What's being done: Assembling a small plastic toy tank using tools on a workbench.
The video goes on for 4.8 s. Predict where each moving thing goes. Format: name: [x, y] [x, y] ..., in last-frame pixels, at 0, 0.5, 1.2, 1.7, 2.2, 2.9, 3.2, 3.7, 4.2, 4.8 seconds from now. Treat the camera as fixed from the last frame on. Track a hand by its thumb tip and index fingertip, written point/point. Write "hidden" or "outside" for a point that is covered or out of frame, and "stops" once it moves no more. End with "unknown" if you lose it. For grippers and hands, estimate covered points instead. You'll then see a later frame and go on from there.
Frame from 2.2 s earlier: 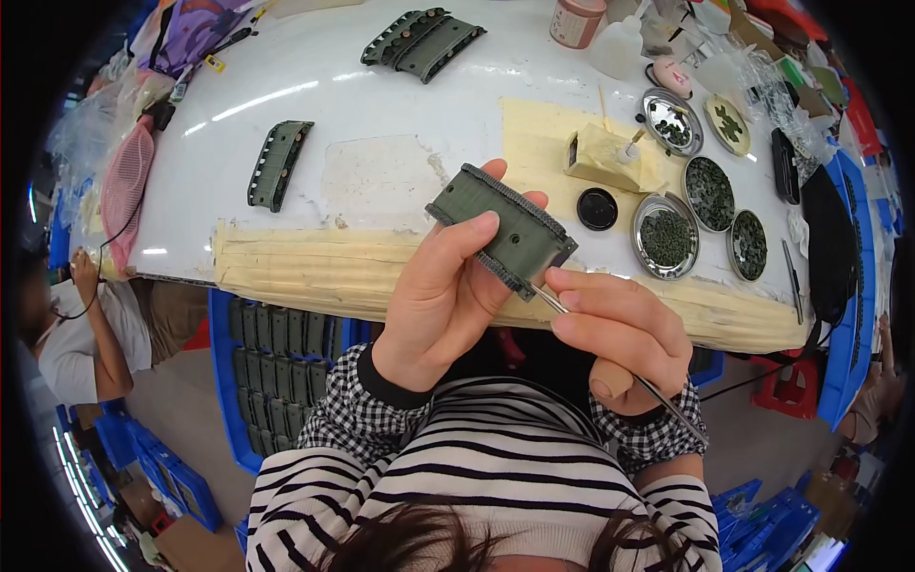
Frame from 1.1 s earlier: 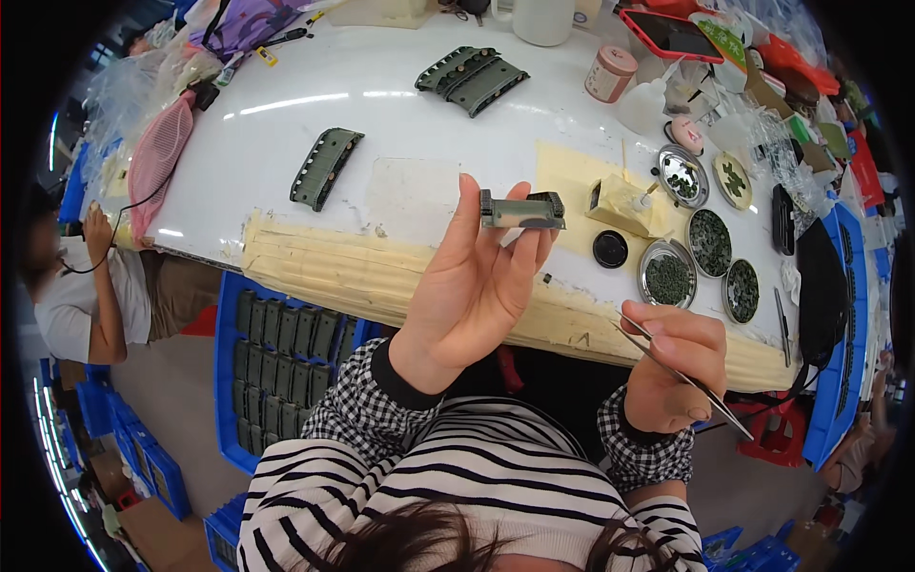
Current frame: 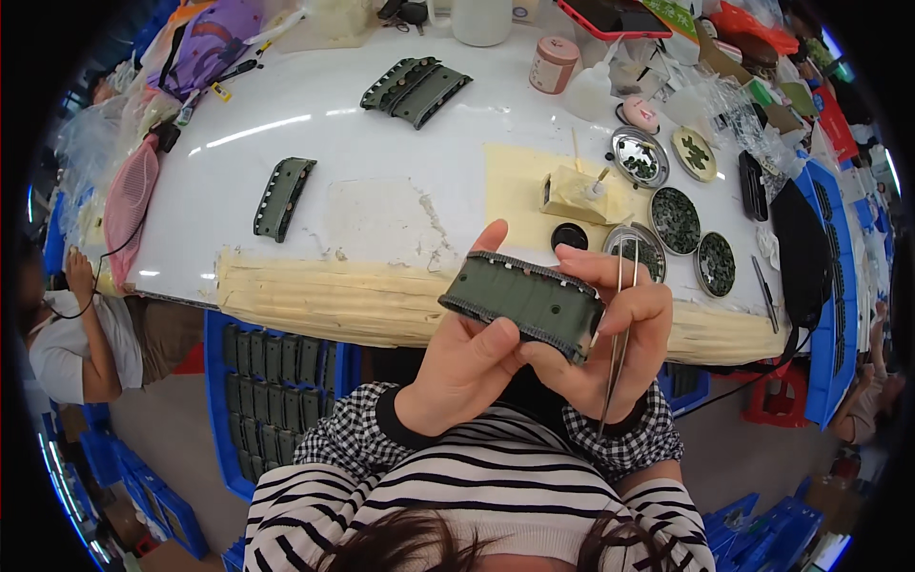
green toy tank chassis: [522, 303] [530, 364] [509, 299] [512, 302] [501, 299] [510, 314] [511, 314] [515, 312] [514, 321] [496, 307]
metal tweezers: [620, 336] [695, 296] [688, 217] [679, 256] [657, 325] [615, 339] [596, 354] [624, 342] [604, 366] hidden
small dark green plastic part: hidden hidden hidden hidden [567, 284] [551, 273] [545, 274] [551, 271] [551, 279] hidden
left hand: [493, 317]/[504, 230] [523, 391]/[559, 339] [517, 321]/[521, 271] [519, 321]/[522, 262] [511, 323]/[508, 266] [503, 336]/[509, 285] [511, 337]/[506, 286] [520, 335]/[516, 275] [523, 343]/[520, 285] [510, 328]/[507, 275]
right hand: [514, 365]/[600, 313] [701, 320]/[678, 291] [675, 218]/[682, 210] [696, 215]/[696, 199] [575, 293]/[578, 274] [565, 286]/[573, 265] [569, 303]/[570, 268] [569, 296]/[568, 267] [565, 314]/[571, 281] [719, 264]/[723, 260]

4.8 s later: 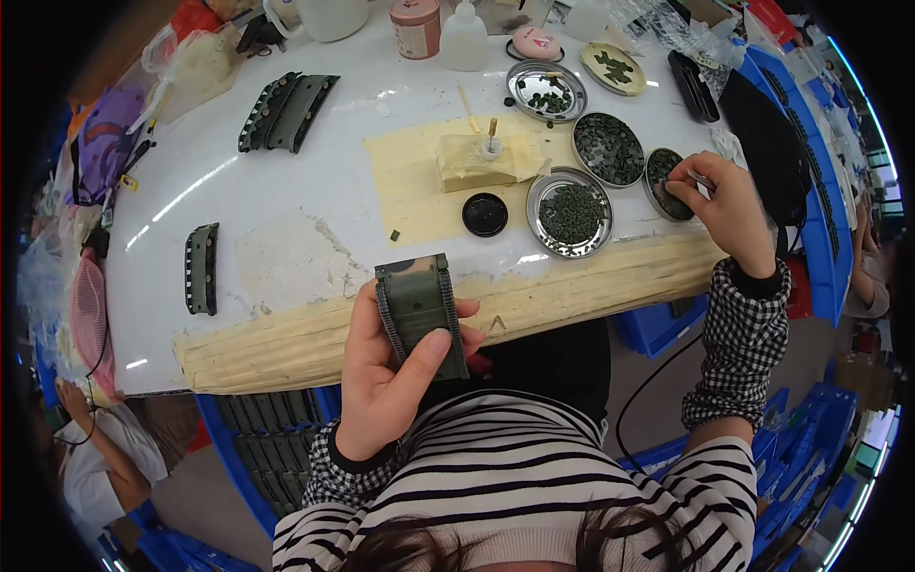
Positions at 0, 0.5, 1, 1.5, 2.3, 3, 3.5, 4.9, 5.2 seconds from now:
green toy tank chassis: [420, 317] [432, 317] [432, 315] [435, 314] [437, 305] [423, 295] [433, 313] [435, 326] [444, 321]
metal tweezers: hidden hidden hidden hidden hidden [540, 382] [567, 354] [539, 384] [562, 345]
small dark green plastic part: hidden hidden hidden hidden [567, 245] [448, 310] [463, 291] [429, 304] hidden
left hand: [441, 336]/[423, 277] [448, 338]/[436, 276] [449, 336]/[436, 271] [451, 332]/[414, 242] [451, 325]/[472, 317] [427, 307]/[449, 311] [442, 322]/[375, 240] [443, 340]/[408, 248] [449, 342]/[410, 249]
right hand: [677, 183]/[680, 177] [676, 185]/[682, 186] [682, 182]/[688, 181] [686, 183]/[677, 165] [597, 258]/[582, 224] [471, 324]/[458, 302] [481, 298]/[482, 280] [462, 323]/[437, 289] [477, 313]/[465, 258]

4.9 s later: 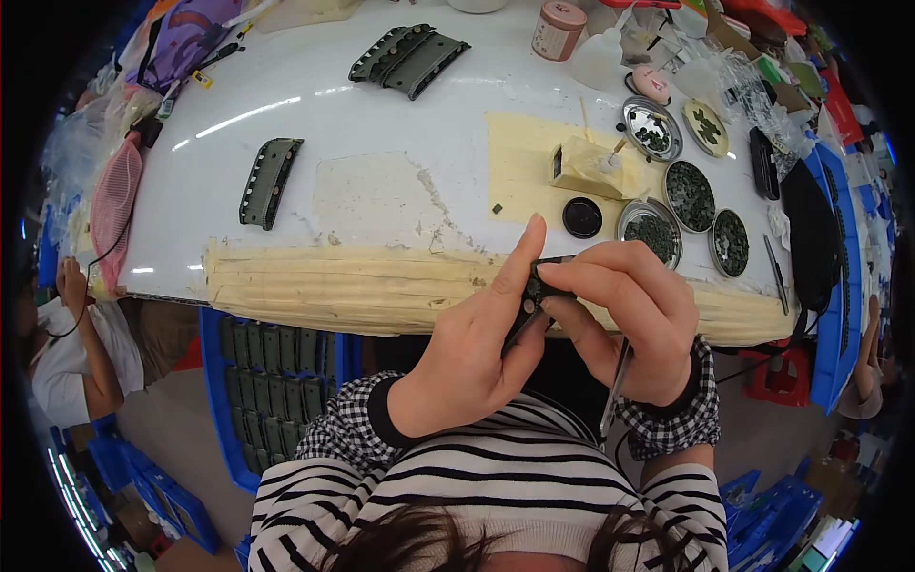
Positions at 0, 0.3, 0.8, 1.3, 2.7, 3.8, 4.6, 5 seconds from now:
green toy tank chassis: [530, 300] [535, 300] [498, 296] [503, 311] [504, 280] [518, 270] [519, 279] [519, 281]
metal tweezers: [619, 375] [656, 341] [659, 176] [704, 283] [720, 262] [699, 217] [654, 314] [645, 336]
needle glue applicator: [618, 149] [618, 149] [619, 147] [608, 230] [654, 178] [644, 152] [615, 148] [615, 148]
left hand: [520, 319]/[529, 221] [527, 322]/[527, 224] [477, 254]/[521, 224] [481, 257]/[547, 238] [521, 303]/[485, 197] [505, 286]/[509, 218] [472, 268]/[539, 238] [470, 270]/[538, 240]
right hand: [556, 304]/[558, 265] [583, 297]/[600, 244] [635, 170]/[631, 143] [632, 214]/[626, 203] [659, 177]/[668, 174] [658, 148]/[656, 149] [589, 258]/[594, 214] [574, 279]/[577, 228]

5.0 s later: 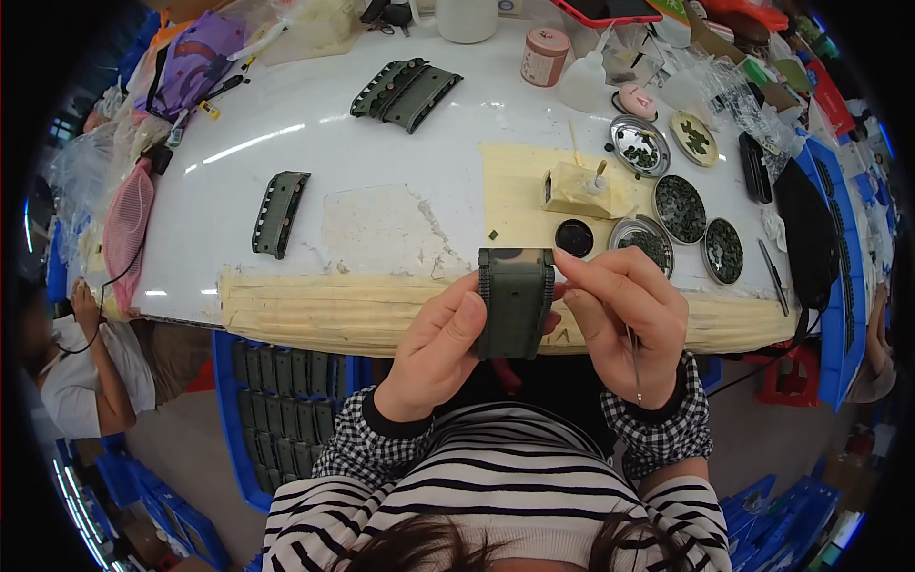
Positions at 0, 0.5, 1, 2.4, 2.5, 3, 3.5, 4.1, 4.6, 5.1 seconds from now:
green toy tank chassis: [513, 302] [498, 302] [323, 232] [306, 223] stops
green toy tank chassis: [386, 86] [386, 86] [386, 86] [390, 100] [450, 198] [513, 307] [455, 288] [473, 292] [492, 290] [541, 288]
metal tweezers: [633, 347] [646, 329] [685, 316] [683, 352] [653, 341] [598, 402] [724, 306] [690, 248] [694, 252] [643, 368]
left hand: [467, 294]/[531, 262] [449, 276]/[521, 253] [344, 245]/[311, 208] [387, 120]/[350, 100] [430, 235]/[406, 198] [483, 321]/[509, 244] [441, 281]/[454, 240] [474, 289]/[462, 235] [481, 282]/[501, 283] [538, 272]/[549, 300]
right hand: [565, 297]/[563, 250] [583, 288]/[583, 239] [638, 270]/[636, 248] [625, 319]/[637, 277] [582, 326]/[614, 239] [532, 365]/[565, 282] [743, 286]/[692, 265] [657, 231]/[657, 233] [654, 236]/[657, 234] [579, 360]/[583, 313]

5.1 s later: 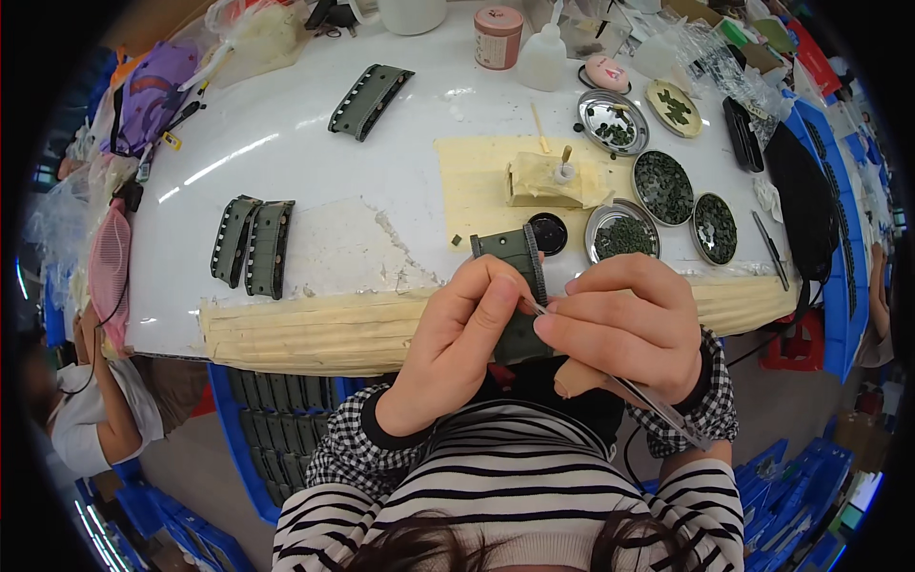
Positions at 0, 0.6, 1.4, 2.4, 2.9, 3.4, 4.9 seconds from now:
green toy tank chassis: [512, 293] [507, 296] [509, 297] [449, 286] [430, 297] [417, 274] [437, 288]
metal tweezers: [625, 380] [611, 364] [600, 369] [637, 264] [623, 260] [634, 261] [616, 322]
tiny green plastic fitting: [536, 307] [518, 297] [512, 296] [552, 236] [548, 236] [548, 231] [501, 289]
left hand: [504, 279]/[522, 306] [487, 271]/[519, 294] [489, 277]/[525, 295] [451, 296]/[442, 217] [415, 292]/[418, 238] [391, 270]/[413, 229] [422, 284]/[432, 237]
right hand: [555, 372]/[553, 325] [550, 377]/[543, 317] [538, 382]/[532, 320] [594, 246]/[583, 238] [576, 244]/[570, 233] [586, 246]/[580, 234] [552, 319]/[534, 298]

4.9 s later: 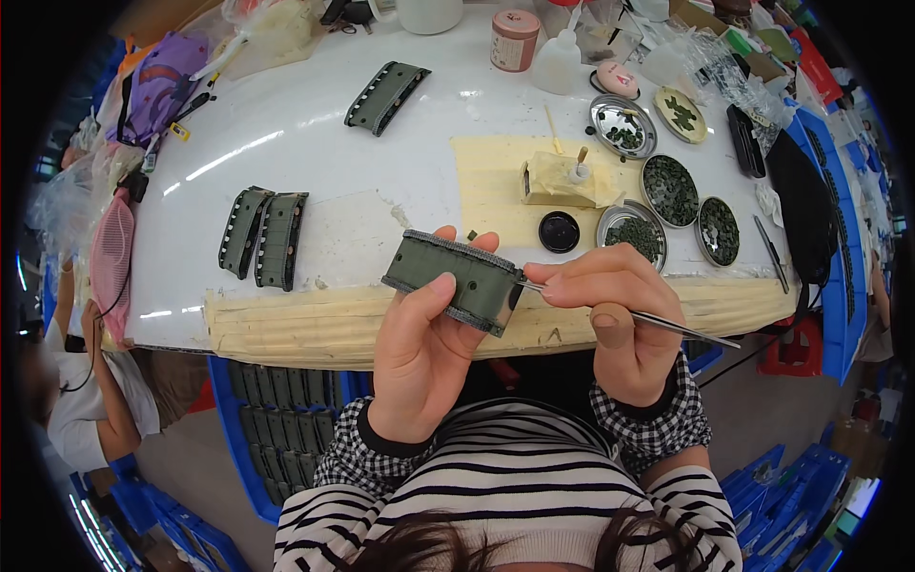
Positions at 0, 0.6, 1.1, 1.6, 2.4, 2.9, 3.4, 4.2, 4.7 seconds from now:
green toy tank chassis: [453, 282] [453, 282] [460, 289] [461, 293] [458, 298] [456, 281] [461, 282] [471, 293] [477, 290]
metal tweezers: [631, 315] [625, 323] [618, 345] [620, 350] [616, 370] [637, 385] [654, 372] [675, 245] [676, 244]
tiny green plastic fitting: [520, 282] [520, 282] [523, 287] [527, 291] [524, 308] hidden hidden hidden hidden
left hand: [440, 277]/[448, 232] [447, 279]/[448, 233] [445, 288]/[454, 235] [446, 297]/[448, 235] [437, 307]/[446, 241] [354, 264]/[470, 226] [370, 257]/[463, 231] [471, 299]/[465, 242] [480, 296]/[447, 226]
right hand: [569, 311]/[552, 291] [564, 317]/[551, 295] [568, 332]/[552, 308] [579, 338]/[560, 312] [563, 354]/[552, 333] [565, 414]/[575, 354] [592, 366]/[597, 315] [635, 234]/[636, 229] [637, 230]/[640, 228]

